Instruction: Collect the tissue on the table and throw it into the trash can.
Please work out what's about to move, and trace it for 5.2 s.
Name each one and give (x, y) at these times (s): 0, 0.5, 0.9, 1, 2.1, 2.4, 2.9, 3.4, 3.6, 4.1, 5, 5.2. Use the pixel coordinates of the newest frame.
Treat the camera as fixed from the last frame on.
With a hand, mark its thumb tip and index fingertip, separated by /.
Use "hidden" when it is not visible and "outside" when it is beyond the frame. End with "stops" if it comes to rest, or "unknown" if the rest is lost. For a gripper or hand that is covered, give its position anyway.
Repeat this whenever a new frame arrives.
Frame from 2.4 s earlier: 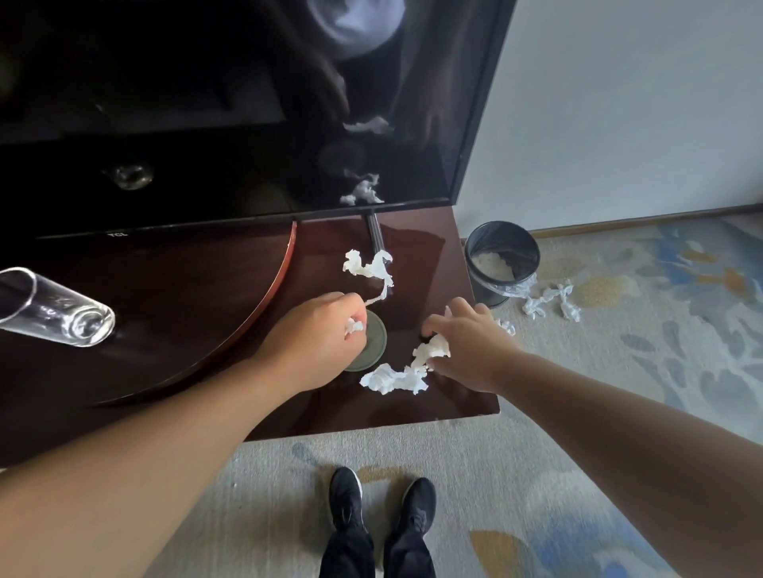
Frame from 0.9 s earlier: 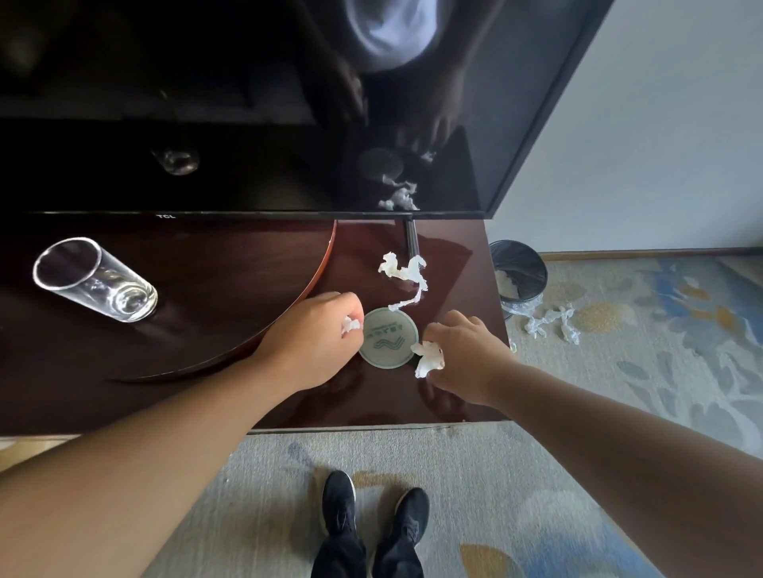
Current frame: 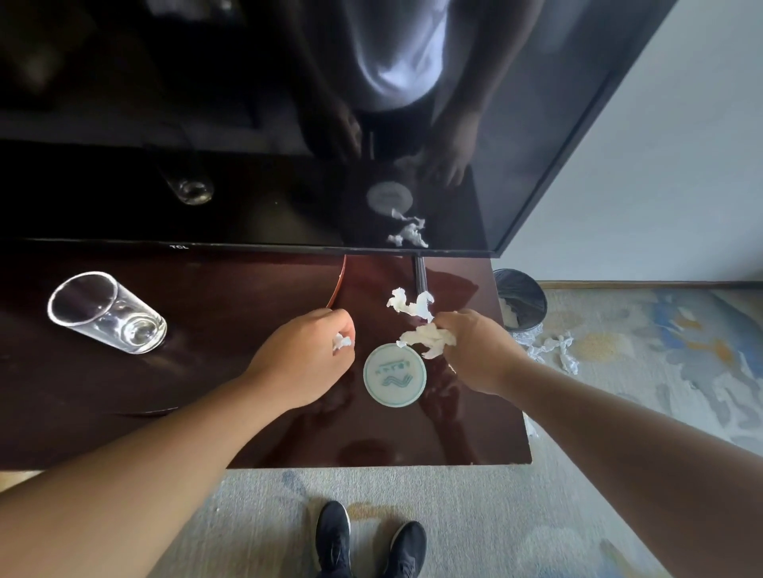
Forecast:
small crumpled white tissue wad: (342, 342) (326, 339) (326, 336) (327, 336) (375, 284) (413, 267) (598, 303) outside outside outside (717, 164) (693, 172)
large crumpled white tissue: (429, 340) (414, 313) (408, 328) (408, 329) (475, 286) (509, 306) (698, 321) outside outside outside (756, 166) (721, 174)
left hand: (344, 338)/(348, 343) (329, 335)/(335, 341) (330, 335)/(335, 339) (330, 334)/(335, 339) (381, 277)/(382, 287) (417, 262)/(422, 271) (614, 295)/(610, 302) outside outside outside (725, 159)/(717, 166) (699, 166)/(692, 174)
right hand: (453, 340)/(430, 329) (420, 332)/(412, 298) (422, 335)/(409, 302) (425, 331)/(413, 306) (444, 305)/(465, 271) (514, 260)/(516, 304) (691, 313)/(687, 327) outside outside outside (752, 169)/(747, 165) (721, 177)/(708, 174)

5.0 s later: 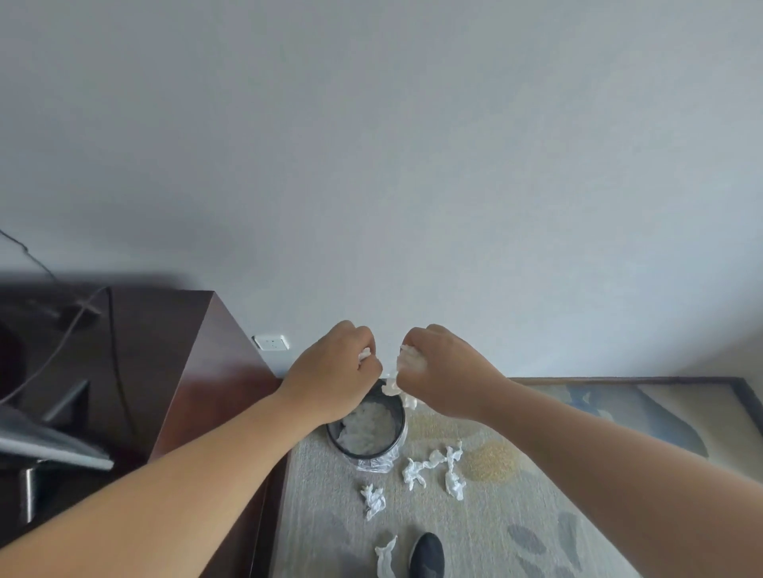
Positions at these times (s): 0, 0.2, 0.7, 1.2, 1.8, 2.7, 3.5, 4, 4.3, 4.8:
small crumpled white tissue wad: (365, 354) (373, 349) (369, 370) (357, 386) hidden hidden hidden hidden hidden hidden
large crumpled white tissue: (409, 359) (413, 349) (389, 371) (372, 389) hidden hidden hidden hidden hidden hidden
left hand: (371, 349)/(369, 355) (378, 342)/(376, 349) (372, 367)/(371, 367) (363, 383)/(357, 380) (364, 386)/(356, 376) (372, 418)/(359, 400) (404, 545)/(389, 521) (404, 563)/(388, 545) (399, 564)/(384, 546) (397, 566)/(387, 539)
right hand: (401, 365)/(401, 356) (407, 355)/(403, 346) (384, 376)/(386, 361) (368, 393)/(371, 379) (374, 392)/(378, 370) (395, 430)/(396, 395) (433, 546)/(430, 505) (422, 561)/(417, 531) (413, 556)/(409, 530) (406, 551)/(403, 526)

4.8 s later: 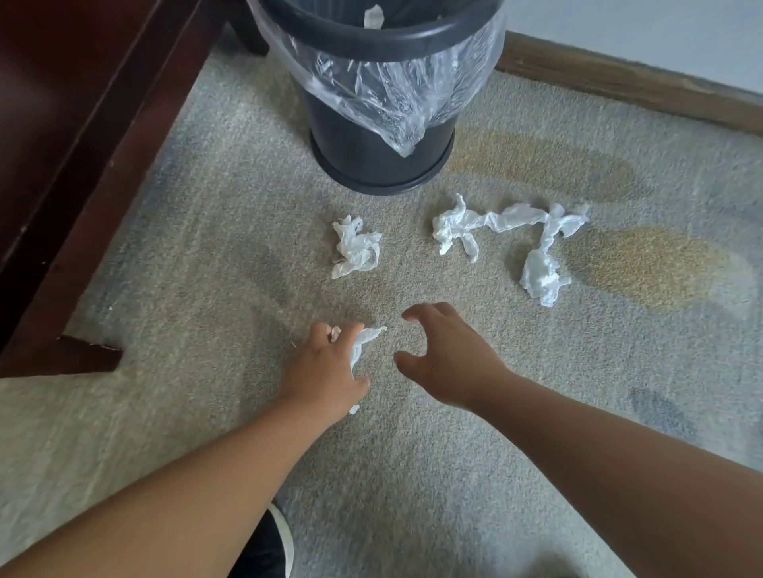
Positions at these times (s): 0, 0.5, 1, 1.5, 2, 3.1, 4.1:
elongated crumpled white tissue: (359, 346) (360, 353) (373, 287) (375, 235) (381, 257) (496, 235) (495, 240)
crumpled white tissue ball: (355, 248) (355, 248) (355, 248) (350, 240) (345, 232) hidden hidden
rounded crumpled white tissue: (542, 275) (542, 275) (542, 275) (542, 275) (542, 275) (521, 272) hidden
left hand: (365, 375)/(359, 322) (343, 356)/(345, 352) (351, 256)/(340, 270) (356, 235)/(354, 225) (361, 265)/(368, 240) (463, 238)/(467, 233) (459, 240)/(464, 241)
right hand: (390, 350)/(400, 306) (400, 342)/(409, 300) (412, 292)/(423, 248) (421, 271)/(431, 230) (424, 273)/(435, 235) (509, 284)/(521, 247) (525, 274)/(537, 280)

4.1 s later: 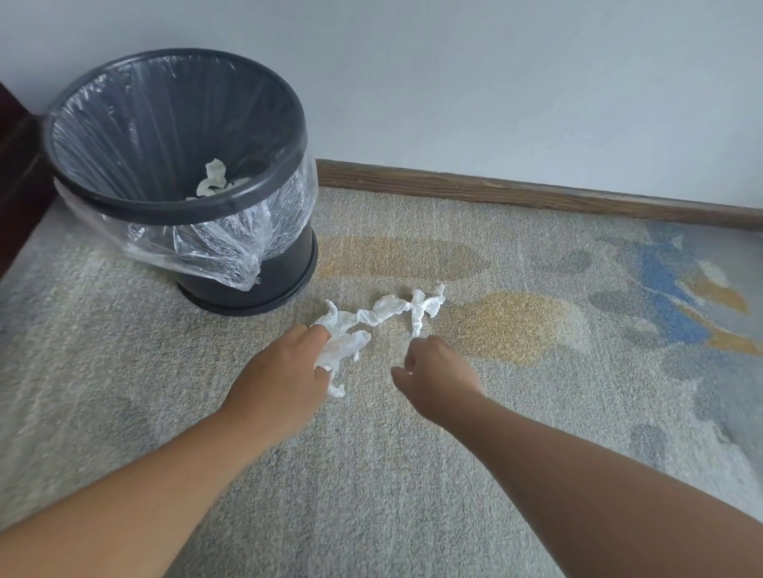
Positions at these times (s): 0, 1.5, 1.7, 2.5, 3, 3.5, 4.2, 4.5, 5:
elongated crumpled white tissue: (340, 354) (340, 357) (334, 358) (330, 358) (315, 363) (300, 362) (301, 363) (282, 364) (258, 368)
short white tissue strip: (385, 309) (385, 309) (385, 309) (385, 309) (374, 313) (366, 312) (372, 314) (355, 306) hidden
knotted white tissue with pointed ends: (336, 319) (336, 319) (336, 319) (336, 319) (336, 319) (336, 319) (336, 319) (336, 319) (323, 332)
left hand: (317, 355)/(319, 358) (323, 363)/(322, 363) (317, 363)/(318, 364) (311, 362)/(312, 363) (298, 367)/(300, 365) (282, 368)/(281, 371) (283, 367)/(284, 365) (262, 370)/(261, 373) (241, 374)/(245, 365)
right hand: (396, 365)/(409, 368) (428, 336)/(403, 304) (428, 331)/(413, 306) (409, 318)/(396, 301) (397, 345)/(360, 321) (389, 324)/(376, 314) (379, 311)/(367, 306) (353, 307)/(347, 307) (334, 328)/(308, 306)

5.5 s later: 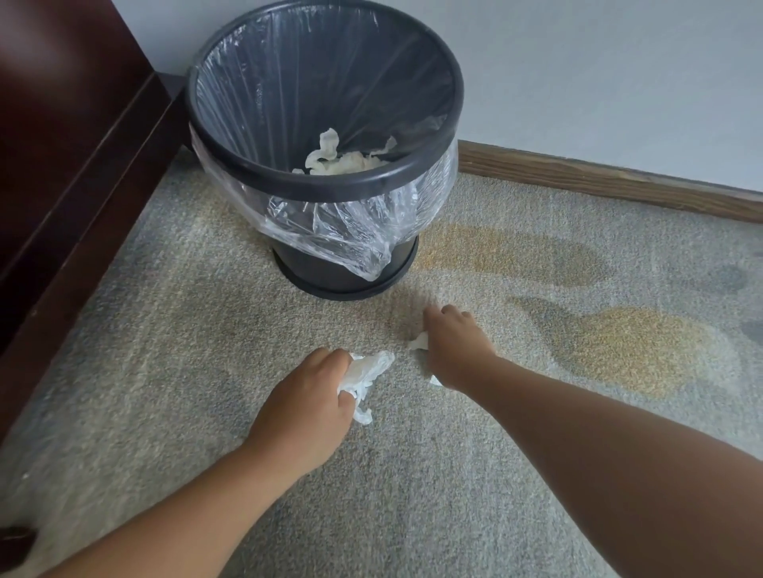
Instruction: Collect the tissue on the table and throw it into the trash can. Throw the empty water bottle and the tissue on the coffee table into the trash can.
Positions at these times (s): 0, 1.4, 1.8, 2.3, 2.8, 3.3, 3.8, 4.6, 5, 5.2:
elongated crumpled white tissue: (362, 375) (290, 177) (278, 63) hidden hidden hidden hidden hidden hidden hidden
knotted white tissue with pointed ends: (421, 344) (357, 77) (343, 39) hidden hidden hidden hidden hidden hidden hidden
left hand: (343, 379)/(346, 378) (258, 61)/(271, 52) (243, 73)/(263, 10) (287, 70)/(289, 7) unknown
right hand: (425, 345)/(425, 324) (366, 60)/outside (336, 31)/outside (321, 36)/outside unknown

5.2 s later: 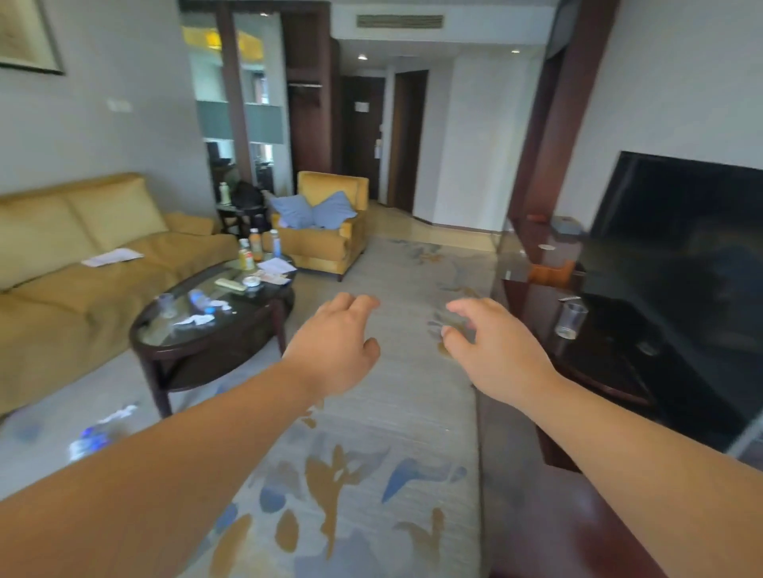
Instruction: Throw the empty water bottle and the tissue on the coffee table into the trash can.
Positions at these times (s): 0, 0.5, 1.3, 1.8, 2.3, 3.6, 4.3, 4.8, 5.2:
left hand: (374, 332)/(377, 291) (130, 305)/(135, 272) (136, 266)/(133, 247) (170, 248)/(166, 233) (170, 225)/(168, 214) (190, 232)/(186, 228) (199, 277)/(195, 275) (205, 305)/(196, 305) (214, 313)/(201, 314)
right hand: (441, 324)/(444, 301) (206, 282)/(212, 263) (196, 250)/(195, 241) (215, 238)/(214, 233) (205, 216)/(205, 212) (214, 224)/(214, 224) (214, 262)/(213, 263) (222, 286)/(220, 288) (223, 290)/(221, 291)

